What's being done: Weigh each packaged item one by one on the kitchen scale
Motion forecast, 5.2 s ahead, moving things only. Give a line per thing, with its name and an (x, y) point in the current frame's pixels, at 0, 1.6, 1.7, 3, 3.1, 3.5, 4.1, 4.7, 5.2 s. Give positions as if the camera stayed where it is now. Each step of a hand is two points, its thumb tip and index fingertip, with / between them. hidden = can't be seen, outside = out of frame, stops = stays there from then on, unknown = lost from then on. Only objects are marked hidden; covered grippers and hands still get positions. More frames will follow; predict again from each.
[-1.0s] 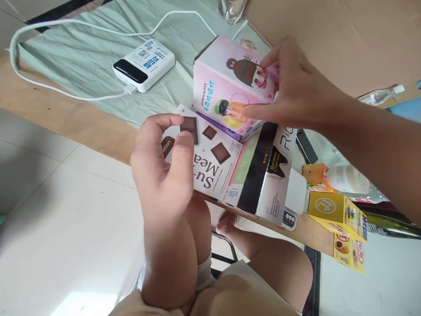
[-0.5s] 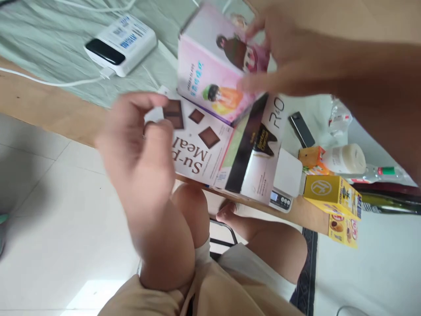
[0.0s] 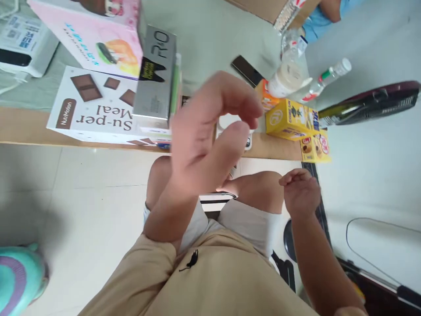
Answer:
yellow COME ON WATER box: (291, 120) (291, 120) (291, 120) (266, 116) (256, 113) (252, 106) stops
right hand: (311, 171)/(293, 174) (297, 195)/(294, 190) (294, 193)/(291, 188) (283, 154)/(293, 132) (274, 148)/(278, 126) (268, 143)/(279, 122) (236, 173)/(238, 166) (237, 167)/(239, 162) (236, 167)/(235, 166)

